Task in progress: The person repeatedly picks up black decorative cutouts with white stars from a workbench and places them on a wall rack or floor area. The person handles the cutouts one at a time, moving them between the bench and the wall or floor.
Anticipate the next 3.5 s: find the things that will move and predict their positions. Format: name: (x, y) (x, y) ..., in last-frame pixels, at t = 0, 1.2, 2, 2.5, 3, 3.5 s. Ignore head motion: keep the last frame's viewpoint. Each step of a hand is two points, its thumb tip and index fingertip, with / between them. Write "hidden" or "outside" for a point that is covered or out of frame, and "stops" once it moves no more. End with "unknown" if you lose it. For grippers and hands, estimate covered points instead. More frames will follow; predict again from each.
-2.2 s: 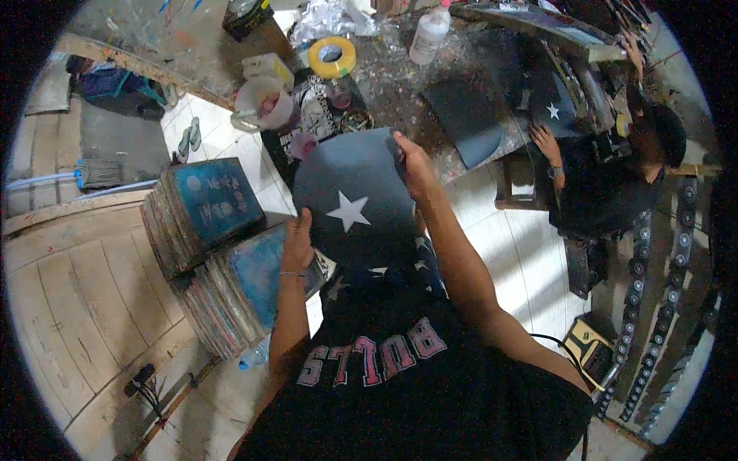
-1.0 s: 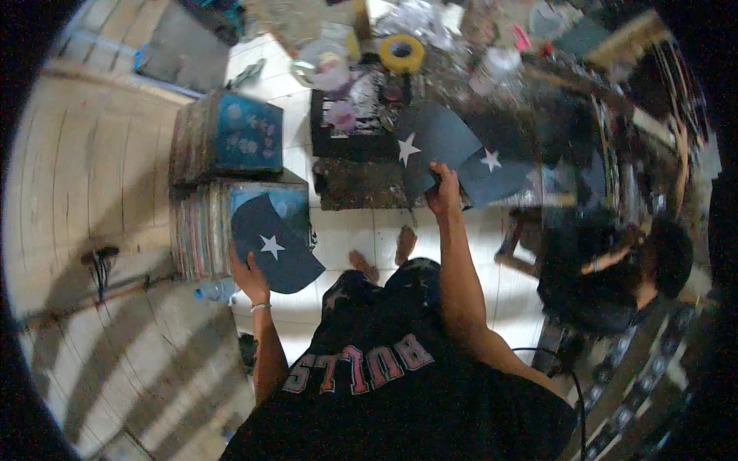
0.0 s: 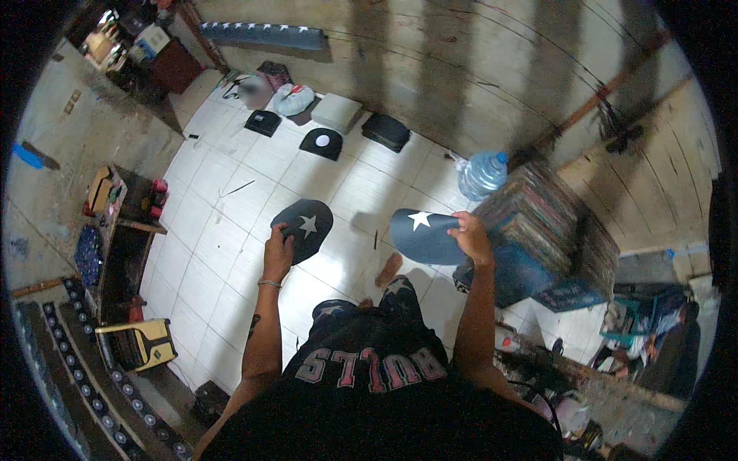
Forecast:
dark cutout with white star: (304, 228) (255, 103) (274, 78) (275, 60) (326, 50) (349, 54)
dark cutout with white star: (427, 234) (317, 20) (323, 31) stops
left hand: (290, 233)/(284, 222) (237, 107)/(236, 112) (257, 79)/(255, 86) (250, 71)/(249, 72) (260, 94)/(261, 99) (270, 142)/(273, 149)
right hand: (447, 232)/(451, 217) (338, 29)/(342, 30) (338, 48)/(345, 40) (290, 49)/(285, 42) (339, 46)/(341, 47) (359, 56)/(367, 49)

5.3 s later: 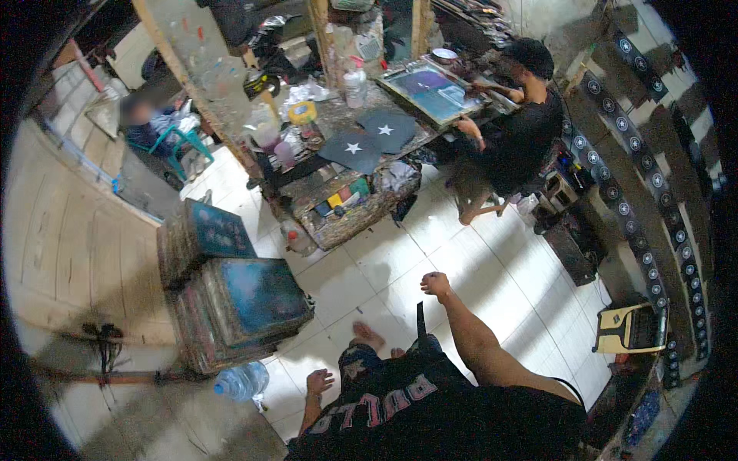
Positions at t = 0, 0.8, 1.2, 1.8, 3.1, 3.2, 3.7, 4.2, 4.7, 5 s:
dark cutout with white star: (351, 151) (351, 151) (358, 158) (359, 158) (322, 177) (312, 213) (348, 414) (393, 452) outside outside
dark cutout with white star: (387, 129) (387, 129) (392, 131) (389, 131) (369, 123) (331, 109) (271, 382) (266, 426) outside outside
left hand: (322, 370)/(328, 371) (330, 182)/(327, 181) (356, 148)/(356, 143) (360, 146)/(357, 140) (307, 186)/(304, 191) (302, 230)/(300, 234) (357, 423)/(342, 426) (398, 456)/outside outside outside
right hand: (425, 280)/(423, 282) (416, 173)/(420, 178) (407, 148)/(415, 149) (408, 148)/(411, 148) (371, 115)/(371, 117) (332, 118)/(331, 120) (248, 359)/(244, 361) (249, 422)/(248, 434) outside outside

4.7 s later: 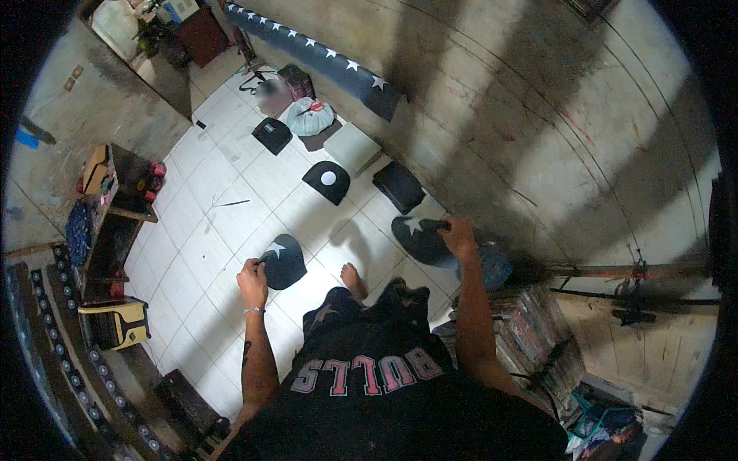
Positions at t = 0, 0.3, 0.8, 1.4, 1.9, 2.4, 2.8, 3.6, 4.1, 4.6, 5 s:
dark cutout with white star: (280, 260) (282, 222) (301, 181) (342, 130) (346, 153) (443, 123) (437, 136) (426, 138) stops
dark cutout with white star: (424, 237) (421, 136) (406, 118) stops
left hand: (262, 262)/(258, 261) (260, 225)/(257, 224) (279, 186)/(274, 186) (306, 146)/(305, 144) (308, 171)/(308, 168) (334, 200)/(331, 201) (313, 254)/(315, 257) (325, 189)/(321, 193) (408, 304)/(406, 300) (400, 402)/(400, 396) (420, 443)/(419, 439)
right hand: (440, 230)/(445, 220) (444, 152)/(449, 148) (420, 131)/(430, 124) (372, 135)/(376, 108) (379, 161)/(375, 145) (457, 150)/(460, 145) (449, 157)/(460, 148) (387, 328)/(386, 328) (330, 393)/(328, 391) (291, 424)/(295, 420) outside/(334, 460)

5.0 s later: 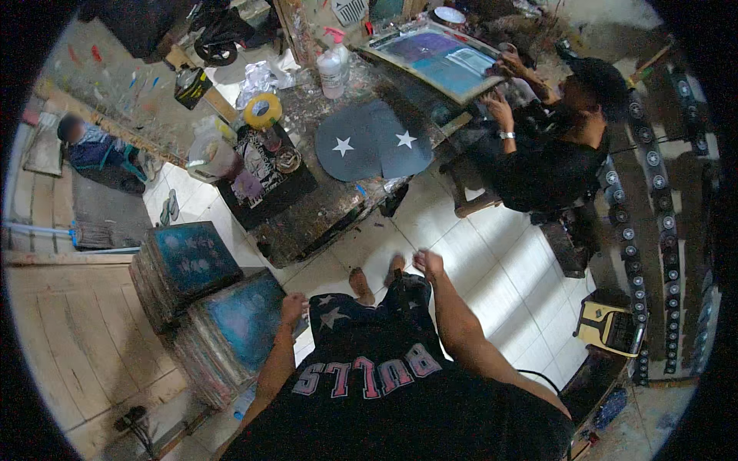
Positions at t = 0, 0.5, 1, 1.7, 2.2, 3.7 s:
dark cutout with white star: (347, 145) (347, 145) (345, 146) (341, 147) (264, 275) outside
dark cutout with white star: (402, 139) (406, 132) (372, 106) (289, 246) (297, 351) (389, 452)
left hand: (301, 293)/(304, 294) (309, 271)/(309, 273) (338, 138)/(337, 137) (271, 269)/(256, 270) (312, 369)/(297, 373) (403, 452)/(409, 450)
right hand: (421, 248)/(417, 250) (410, 162)/(413, 165) (392, 77)/(390, 80) (363, 149)/(366, 153) (260, 236)/(252, 233) outside

